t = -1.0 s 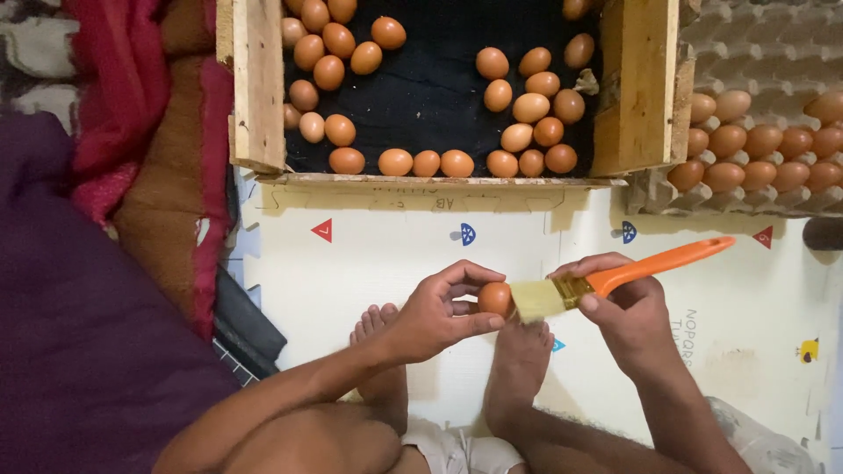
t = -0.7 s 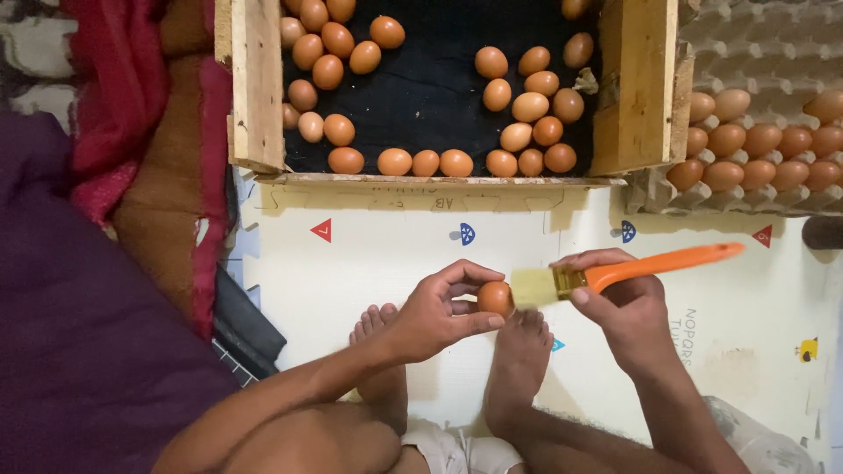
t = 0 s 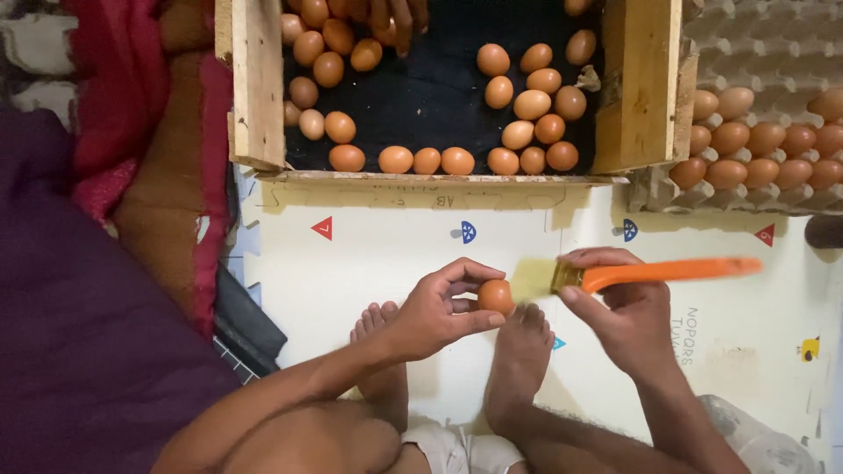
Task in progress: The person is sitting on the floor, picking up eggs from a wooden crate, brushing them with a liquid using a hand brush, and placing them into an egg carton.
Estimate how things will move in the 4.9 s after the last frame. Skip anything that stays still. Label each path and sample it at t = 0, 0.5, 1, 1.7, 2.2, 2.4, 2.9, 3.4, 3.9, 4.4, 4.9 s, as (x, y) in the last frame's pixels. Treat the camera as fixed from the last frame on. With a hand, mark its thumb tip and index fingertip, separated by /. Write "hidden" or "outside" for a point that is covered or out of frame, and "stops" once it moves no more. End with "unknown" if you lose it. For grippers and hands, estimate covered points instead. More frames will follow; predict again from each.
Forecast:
left hand: (503, 324)/(501, 279) (503, 324)/(501, 279) (505, 323)/(502, 278) (503, 325)/(502, 280) (505, 325)/(503, 280) (504, 326)/(504, 281) (506, 325)/(505, 280) (499, 310)/(505, 265) stops
right hand: (560, 293)/(574, 268) (563, 299)/(567, 274) (577, 291)/(574, 269) (559, 291)/(571, 263) (563, 298)/(569, 270) (558, 294)/(568, 263) (562, 293)/(572, 263) (562, 303)/(570, 273) (569, 311)/(574, 278) (560, 307)/(573, 275) (562, 299)/(578, 269)

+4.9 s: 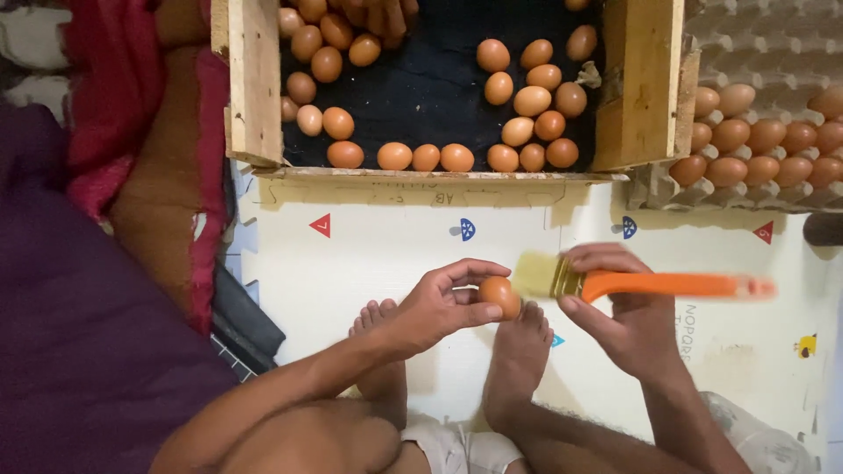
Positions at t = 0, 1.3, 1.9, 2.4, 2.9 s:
left hand: (498, 313)/(504, 272) (494, 299)/(504, 274) (498, 308)/(507, 273) (499, 308)/(507, 284) (491, 279)/(510, 278)
right hand: (560, 299)/(576, 268) (567, 292)/(580, 265) (577, 300)/(578, 271) (557, 308)/(573, 274) (563, 327)/(571, 285)

